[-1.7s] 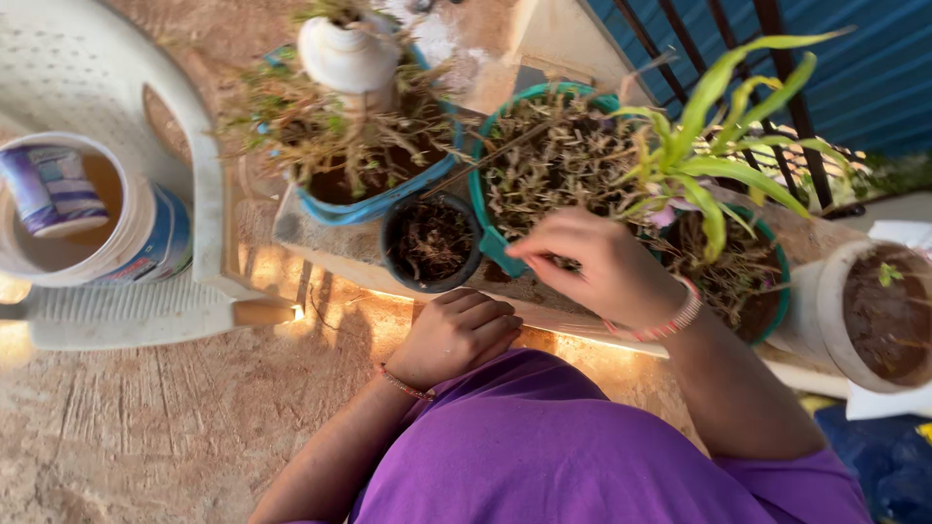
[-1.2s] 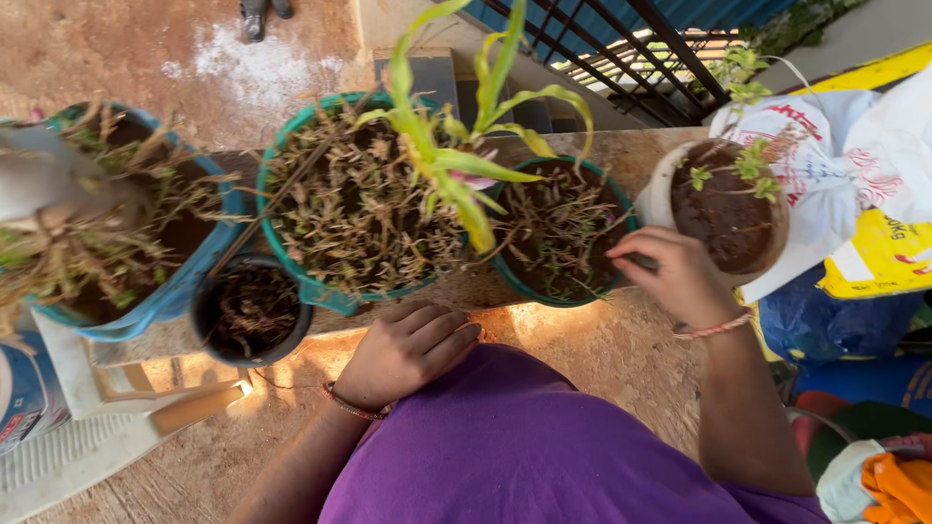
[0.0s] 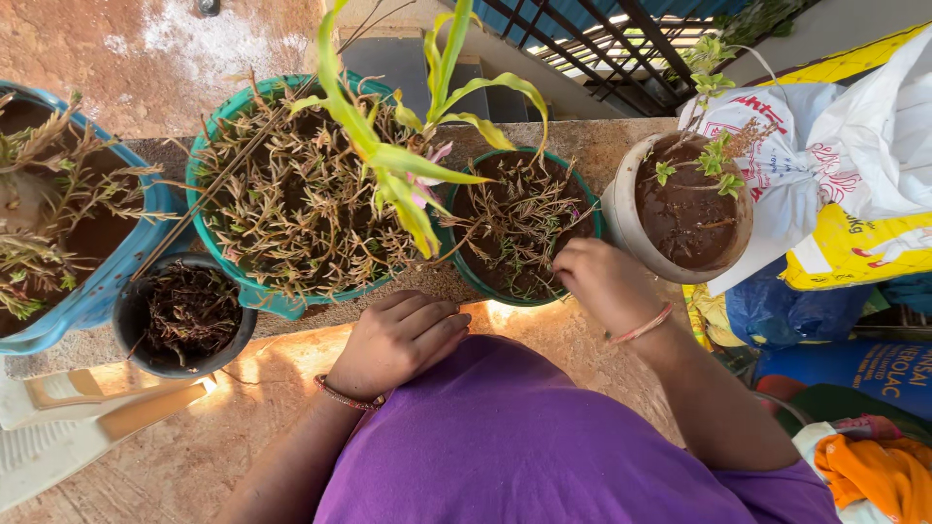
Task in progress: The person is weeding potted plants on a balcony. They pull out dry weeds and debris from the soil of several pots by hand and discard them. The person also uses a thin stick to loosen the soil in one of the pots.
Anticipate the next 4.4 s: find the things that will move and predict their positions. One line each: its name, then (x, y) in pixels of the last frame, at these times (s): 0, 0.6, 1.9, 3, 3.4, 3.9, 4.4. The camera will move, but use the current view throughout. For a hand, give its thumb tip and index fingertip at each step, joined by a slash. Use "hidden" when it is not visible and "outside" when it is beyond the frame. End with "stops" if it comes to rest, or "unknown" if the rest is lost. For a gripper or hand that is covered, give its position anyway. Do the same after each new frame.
left hand: (460, 334)/(459, 319) (434, 336)/(436, 319) (435, 303)/(430, 284) (482, 279)/(495, 244) (491, 289)/(512, 253) (514, 308)/(524, 269) (520, 314)/(518, 271)
right hand: (556, 274)/(558, 269) (577, 285)/(570, 268) (570, 311)/(565, 253) (559, 308)/(564, 267) (566, 303)/(562, 264) (567, 298)/(559, 264) (569, 296)/(561, 263)

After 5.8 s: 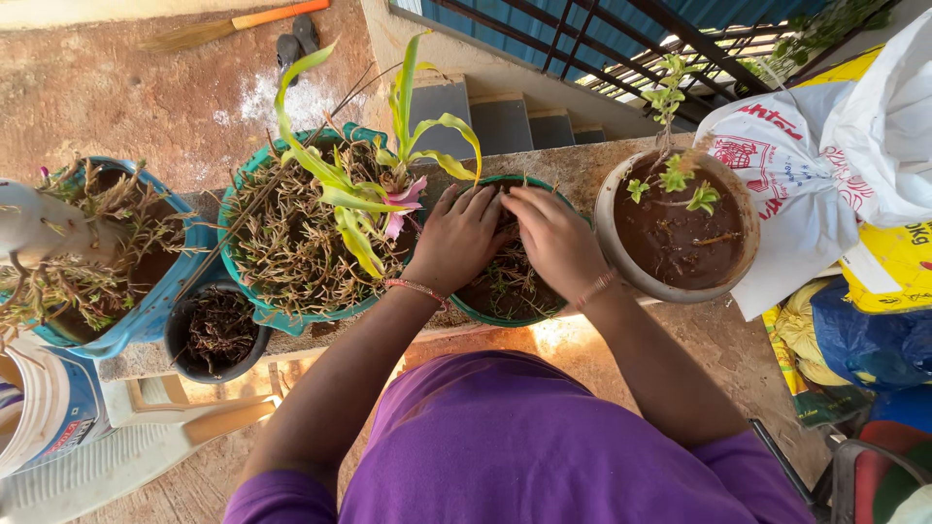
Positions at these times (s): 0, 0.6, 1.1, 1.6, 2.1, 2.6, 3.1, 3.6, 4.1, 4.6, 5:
left hand: (508, 232)/(498, 193) (506, 234)/(504, 195) (501, 227)/(499, 177) (499, 227)/(495, 177) (490, 225)/(487, 184) (493, 226)/(495, 181) (502, 234)/(511, 189) (496, 233)/(503, 188) (500, 227)/(503, 189) (495, 229)/(496, 187) (489, 226)/(481, 183)
right hand: (520, 219)/(509, 197) (531, 230)/(525, 206) (514, 222)/(513, 170) (512, 229)/(512, 171) (509, 229)/(514, 169) (517, 225)/(531, 165) (531, 219)/(527, 171) (537, 220)/(533, 180) (512, 227)/(503, 182) (514, 229)/(508, 179) (511, 231)/(510, 177)

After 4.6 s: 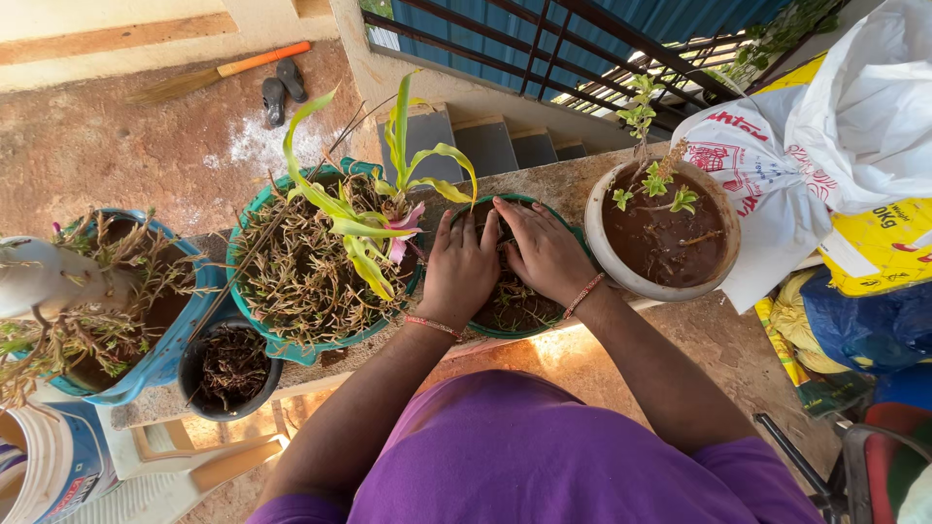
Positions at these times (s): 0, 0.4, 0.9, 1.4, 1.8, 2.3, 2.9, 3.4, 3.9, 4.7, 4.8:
left hand: (491, 247)/(488, 207) (485, 244)/(474, 205) (494, 259)/(476, 213) (475, 228)/(478, 188) (461, 204)/(511, 192) (449, 222)/(473, 197) (448, 243)/(455, 222) (464, 258)/(459, 232) (462, 262)/(457, 238) (460, 265)/(450, 248) (466, 267)/(458, 250)
right hand: (509, 246)/(499, 199) (507, 247)/(501, 197) (507, 247)/(503, 195) (510, 240)/(510, 186) (511, 239)/(515, 189) (514, 238)/(515, 185) (515, 238)/(509, 197) (484, 193)/(476, 189) (505, 201)/(508, 191) (559, 202)/(562, 191) (552, 203)/(555, 190)

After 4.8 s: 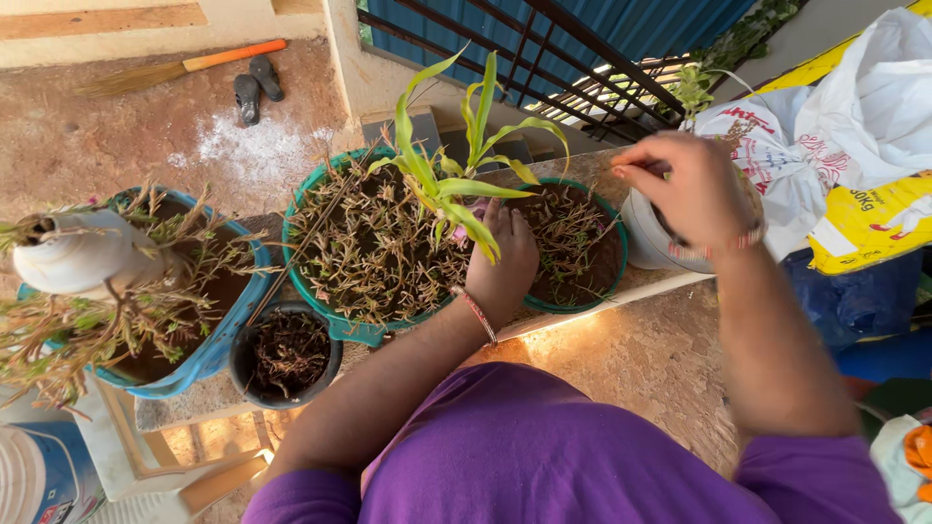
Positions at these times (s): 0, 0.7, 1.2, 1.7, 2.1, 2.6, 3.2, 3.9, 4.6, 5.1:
small dry weed bit: hidden hidden hidden hidden hidden hidden hidden hidden (576, 272) (592, 254)
left hand: (521, 245)/(510, 230) (539, 297)/(549, 268) (540, 303)/(549, 283) (518, 322)/(522, 305) (512, 331)/(516, 316) (514, 329)/(519, 311) (550, 288)/(546, 248) (581, 271)/(587, 262) (559, 266)/(566, 258) (522, 309)/(531, 290)
right hand: (622, 174)/(623, 162) (529, 183)/(531, 184) (513, 257)/(508, 251) (503, 220)/(506, 218) (526, 269)/(510, 255) (508, 244)/(503, 230) (594, 278)/(583, 253) (603, 286)/(605, 273) (572, 281)/(576, 269) (597, 255)/(596, 246)

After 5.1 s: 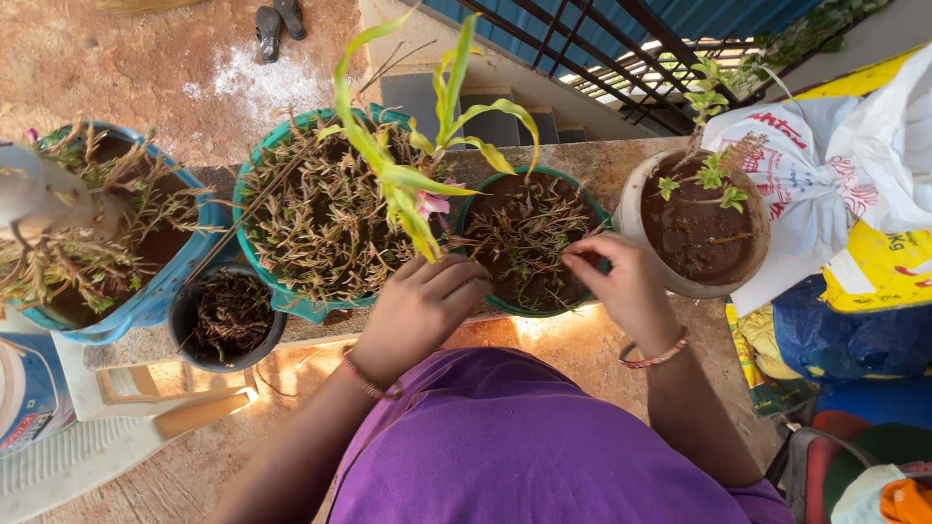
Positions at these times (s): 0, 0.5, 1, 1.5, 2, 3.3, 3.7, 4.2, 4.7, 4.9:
small dry weed bit: (565, 258) (332, 316) (276, 317) hidden hidden hidden hidden hidden hidden hidden
small dry weed bit: hidden hidden hidden hidden hidden hidden hidden (507, 277) (504, 268) (337, 309)
left hand: (470, 305)/(482, 287) (231, 364)/(223, 353) (184, 400)/(173, 392) (377, 380)/(390, 356) (525, 293)/(524, 278) (526, 312)/(517, 304) (504, 315)/(501, 304) (463, 328)/(458, 317) (289, 353)/(280, 344) (208, 376)/(197, 372)
right hand: (569, 260)/(570, 250) (346, 323)/(344, 310) (294, 318)/(278, 313) (544, 268)/(543, 255) (544, 263)/(550, 250) (526, 276)/(531, 267) (524, 282)/(532, 267) (503, 280)/(512, 271) (498, 276)/(502, 262) (352, 317)/(345, 301)

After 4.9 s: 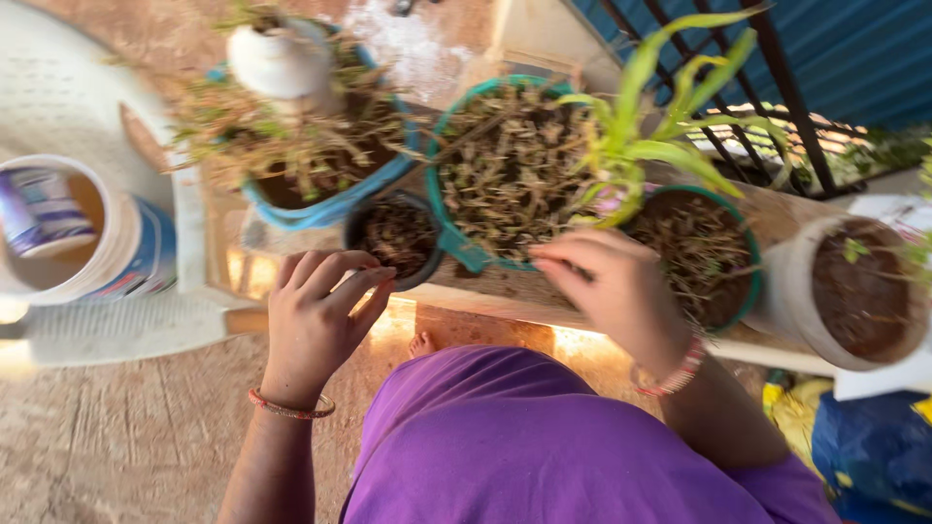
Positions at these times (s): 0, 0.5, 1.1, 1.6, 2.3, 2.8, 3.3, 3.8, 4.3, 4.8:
small dry weed bit: (532, 255) (424, 223) hidden hidden hidden hidden hidden hidden hidden hidden
thin dry weed stem: hidden hidden hidden hidden hidden hidden hidden hidden (660, 272) (682, 288)
left hand: (389, 282)/(386, 275) (334, 316)/(329, 306) (606, 339)/(610, 324) (678, 255)/(676, 253) (677, 283)/(685, 261) (679, 280)/(678, 270) (680, 285)/(674, 280) (654, 282)/(656, 272) (645, 290)/(647, 279) (660, 296)/(663, 289)
right hand: (544, 267)/(542, 249) (431, 235)/(431, 227) (714, 280)/(722, 272) (701, 275)/(710, 266) (693, 291)/(698, 264) (695, 291)/(705, 275) (730, 284)/(736, 276) (667, 270)/(669, 262) (664, 273)/(670, 258) (680, 274)/(688, 262)

